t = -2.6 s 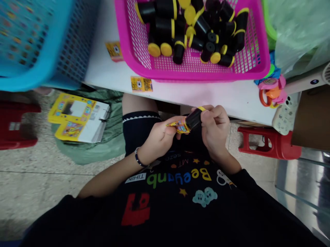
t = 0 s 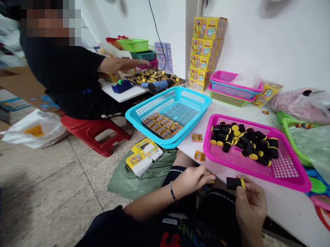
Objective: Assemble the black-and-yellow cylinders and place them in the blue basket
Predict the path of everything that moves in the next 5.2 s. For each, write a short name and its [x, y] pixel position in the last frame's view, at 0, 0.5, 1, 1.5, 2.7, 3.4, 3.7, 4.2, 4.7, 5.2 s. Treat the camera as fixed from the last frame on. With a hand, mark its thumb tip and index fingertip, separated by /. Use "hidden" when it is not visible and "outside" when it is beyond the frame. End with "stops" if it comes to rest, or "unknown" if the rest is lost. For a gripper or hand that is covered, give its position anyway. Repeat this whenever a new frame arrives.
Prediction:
black cylinder with yellow cap: [235, 183] [234, 185] [239, 187] [238, 187] [226, 202] [242, 189] [229, 184] [228, 185] [211, 183] [208, 181]
yellow printed label sleeve: [209, 181] [209, 179] [213, 188] [210, 176] [214, 192] [217, 185] [217, 187] [217, 184] [206, 183] [205, 181]
left hand: [214, 178]/[206, 179] [212, 173]/[205, 173] [222, 189]/[210, 182] [213, 175]/[210, 172] [220, 202]/[217, 189] [214, 187]/[219, 185] [215, 190]/[220, 184] [214, 186]/[216, 179] [215, 193]/[212, 175] [214, 185]/[213, 171]
right hand: [236, 185]/[244, 186] [236, 186]/[243, 188] [241, 189]/[247, 190] [242, 187]/[246, 188] [218, 192]/[215, 199] [246, 187]/[240, 173] [238, 184]/[230, 166] [227, 187]/[229, 169] [215, 192]/[211, 175] [205, 194]/[210, 178]

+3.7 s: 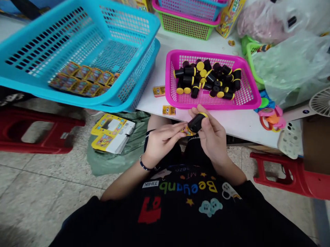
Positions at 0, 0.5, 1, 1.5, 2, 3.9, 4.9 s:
black cylinder with yellow cap: [196, 123] [196, 124] [180, 129] [179, 128] [187, 132] [199, 135] [156, 96]
yellow printed label sleeve: [188, 130] [187, 128] [176, 131] [176, 130] [184, 134] hidden [157, 106]
left hand: [186, 133]/[190, 127] [183, 131]/[186, 124] [186, 136]/[182, 122] [185, 130]/[182, 118] [195, 138]/[180, 105] unknown
right hand: [204, 119]/[196, 106] [195, 126]/[195, 109] [186, 135]/[178, 121] [178, 140]/[179, 125] [190, 139]/[190, 128] [198, 150]/[187, 145] [201, 162]/[189, 128]

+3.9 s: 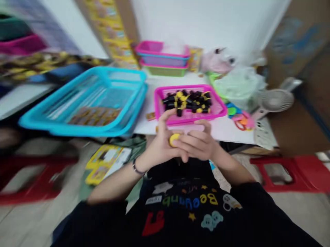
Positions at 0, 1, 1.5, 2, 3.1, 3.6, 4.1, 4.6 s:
black cylinder with yellow cap: [175, 141] [140, 119] hidden hidden hidden hidden hidden hidden
right hand: [176, 152]/[167, 149] [171, 153]/[163, 135] unknown

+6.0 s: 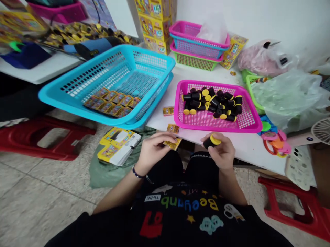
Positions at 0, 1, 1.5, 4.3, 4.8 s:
black cylinder with yellow cap: [212, 141] [198, 150] [192, 146] [188, 157] [190, 166]
yellow printed label sleeve: [173, 143] [186, 155] [179, 150] [187, 162] [187, 169]
left hand: [174, 142]/[176, 143] [183, 153]/[181, 134] [181, 150]/[174, 129] unknown
right hand: [209, 147]/[215, 138] [195, 153]/[207, 149] [188, 149]/[200, 146] [188, 166]/[187, 158] [192, 168]/[188, 164]

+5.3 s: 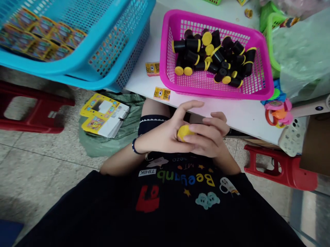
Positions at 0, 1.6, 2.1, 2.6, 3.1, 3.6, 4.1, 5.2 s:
black cylinder with yellow cap: [220, 75] [220, 75] [222, 73] [223, 71] [212, 115] [214, 116] [202, 116] [186, 118]
yellow printed label sleeve: [162, 93] [162, 93] [162, 93] [164, 93] [177, 116] [192, 125] [189, 122] [185, 123]
left hand: [196, 148]/[209, 107] [126, 17]/[104, 15] [163, 111]/[169, 105] [158, 102]/[170, 101] [180, 118]/[174, 116] [190, 123]/[192, 130] [187, 121]/[194, 115] [186, 123]/[180, 97]
right hand: [181, 140]/[183, 132] [201, 129]/[197, 133] [219, 74]/[213, 74] [216, 76]/[211, 65] [212, 123]/[219, 109] [222, 116]/[219, 113] [200, 121]/[211, 120] [181, 137]/[186, 108]

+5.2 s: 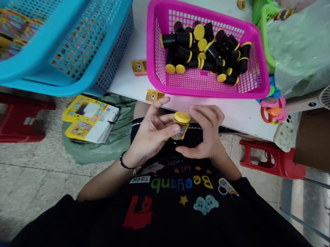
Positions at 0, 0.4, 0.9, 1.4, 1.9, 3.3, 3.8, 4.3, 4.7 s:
black cylinder with yellow cap: [181, 123] [175, 134] [171, 135] [171, 140] [168, 142] [170, 146] [166, 137] outside hidden
yellow printed label sleeve: [179, 130] [172, 139] [166, 140] [167, 145] [163, 147] [164, 150] [160, 143] outside hidden
left hand: [181, 130]/[173, 99] [193, 144]/[188, 119] [191, 146]/[186, 120] [192, 152]/[186, 118] [191, 156]/[187, 114] [187, 165]/[190, 122] [181, 148]/[171, 133] outside [83, 14]/[58, 9]
right hand: [177, 143]/[180, 113] [174, 144]/[174, 133] [172, 148]/[172, 132] [177, 149]/[170, 139] [177, 148]/[170, 150] [168, 157]/[169, 145] [174, 144]/[175, 133] [195, 132]/[192, 128] [202, 134]/[197, 134]

